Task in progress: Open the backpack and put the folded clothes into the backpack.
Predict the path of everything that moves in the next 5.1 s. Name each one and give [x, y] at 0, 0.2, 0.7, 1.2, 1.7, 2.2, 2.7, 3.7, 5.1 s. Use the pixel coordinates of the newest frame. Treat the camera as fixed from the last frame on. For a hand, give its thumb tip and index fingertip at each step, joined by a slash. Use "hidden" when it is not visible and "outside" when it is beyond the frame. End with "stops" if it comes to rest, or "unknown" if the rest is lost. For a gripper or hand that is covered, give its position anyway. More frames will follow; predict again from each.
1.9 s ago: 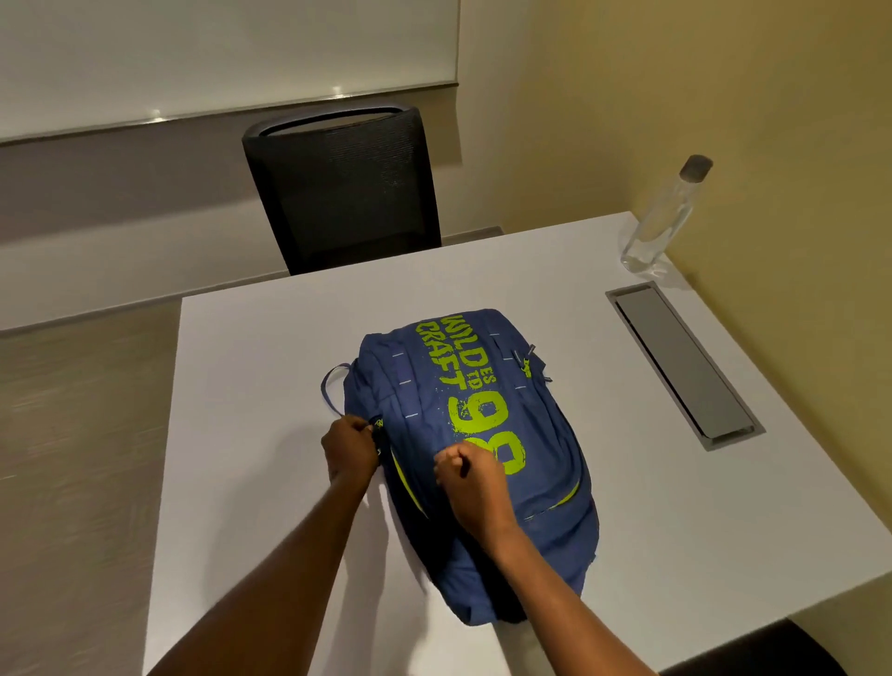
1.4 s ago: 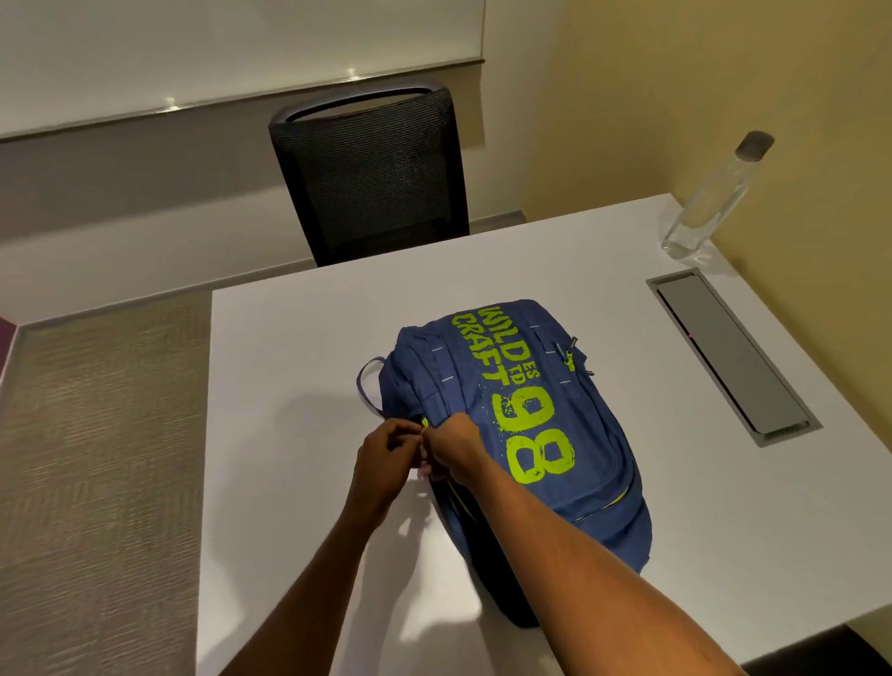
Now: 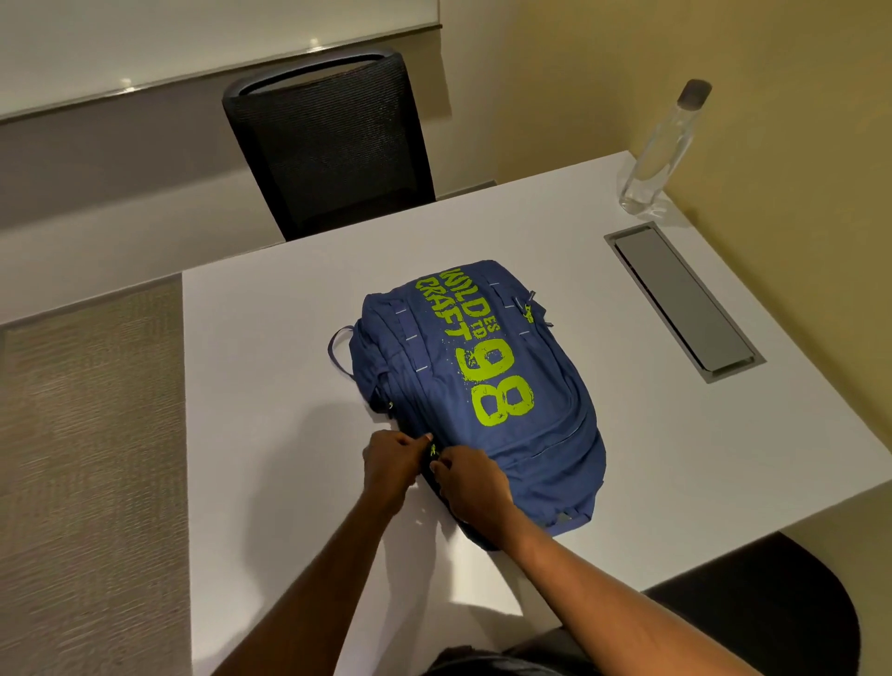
left hand: [429, 435]/[426, 455] [431, 437]/[427, 456] [428, 429]/[413, 440] [439, 438]/[434, 428] [490, 468]/[485, 473] [510, 472]/[497, 464] [569, 446]/[557, 440] [570, 438]/[555, 443] [407, 346]/[376, 360]
right hand: [438, 456]/[442, 470] [436, 457]/[442, 469] [479, 473]/[484, 477] [528, 472]/[534, 478] [540, 468]/[542, 467] [590, 418]/[588, 427] [591, 429]/[597, 432] [550, 324]/[546, 324] [502, 345]/[522, 336]

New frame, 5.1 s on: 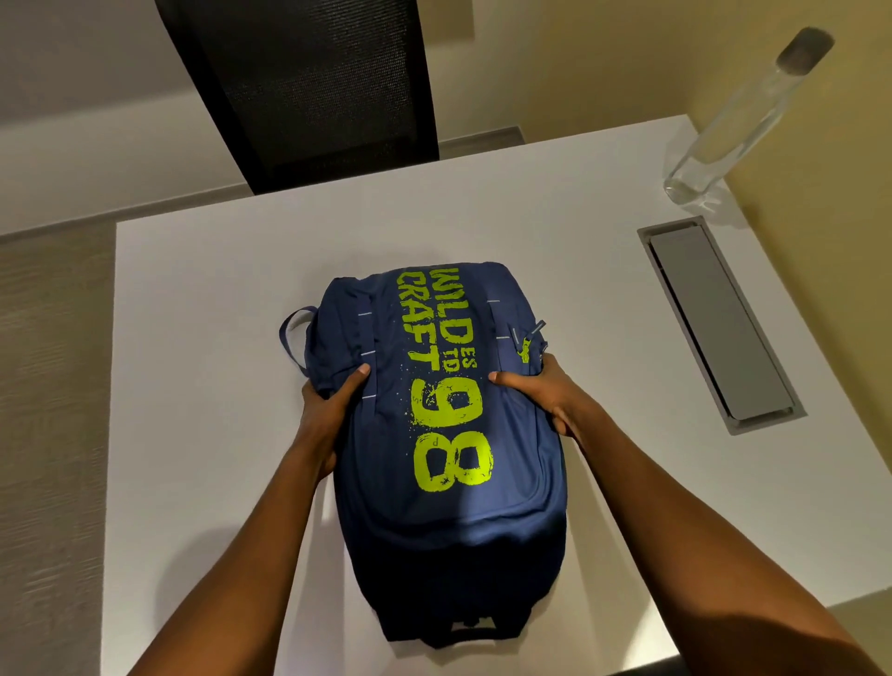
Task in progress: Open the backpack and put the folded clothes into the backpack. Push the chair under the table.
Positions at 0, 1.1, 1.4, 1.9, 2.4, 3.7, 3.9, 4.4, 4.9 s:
blue backpack with green lettering: [442, 439] [720, 365] [716, 376] [726, 370] [723, 383] stops
black office chair: [655, 669] [655, 669] [655, 669] [655, 669] [655, 669] [655, 669] [655, 669] outside outside
left hand: [369, 368]/[336, 370] [667, 309]/[600, 307] [678, 327]/[609, 319] [687, 385]/[643, 351] [595, 450]/[571, 405] outside outside outside outside
right hand: [489, 375]/[516, 356] [773, 316]/[790, 283] [776, 332]/[806, 310] [786, 366]/[820, 347] [695, 431]/[725, 399] outside outside outside outside

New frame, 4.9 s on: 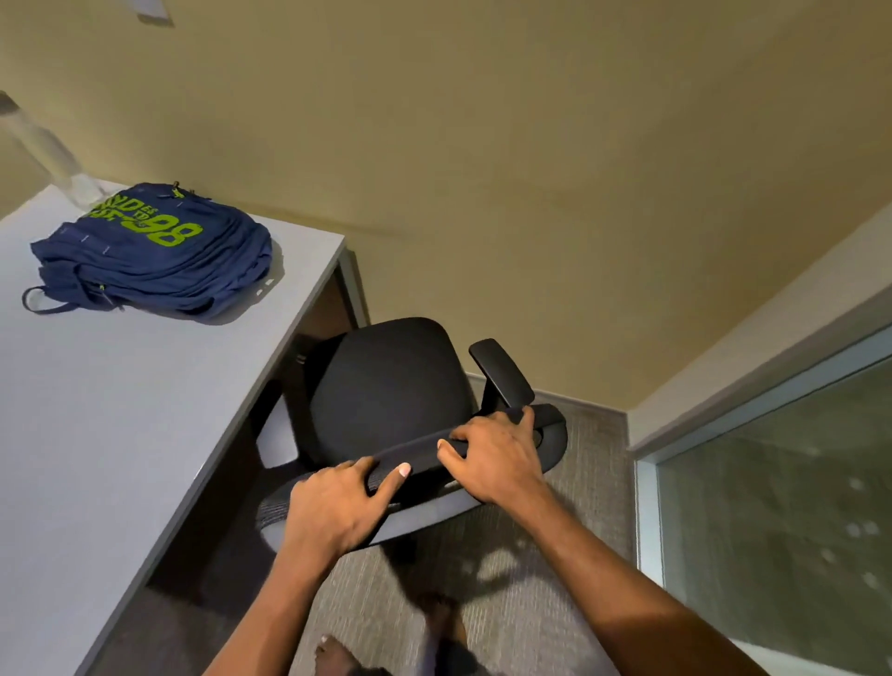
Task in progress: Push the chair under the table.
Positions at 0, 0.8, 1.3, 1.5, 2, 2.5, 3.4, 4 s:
black office chair: [407, 439] [373, 508] [334, 536] [323, 536] [277, 511] [252, 492] [230, 497] [226, 492]
left hand: [404, 464]/[380, 454] [369, 588]/[336, 569] [308, 637]/[281, 629] [291, 631]/[270, 635] [231, 565]/[226, 610] [172, 527]/[174, 579] [124, 520]/[132, 577] [96, 556]/[100, 562]
right hand: [443, 436]/[458, 445] [407, 536]/[422, 529] [354, 547]/[367, 541] [337, 533]/[351, 530] [261, 478]/[284, 480] [197, 449]/[232, 447] [163, 441]/[200, 437] [150, 458]/[161, 436]

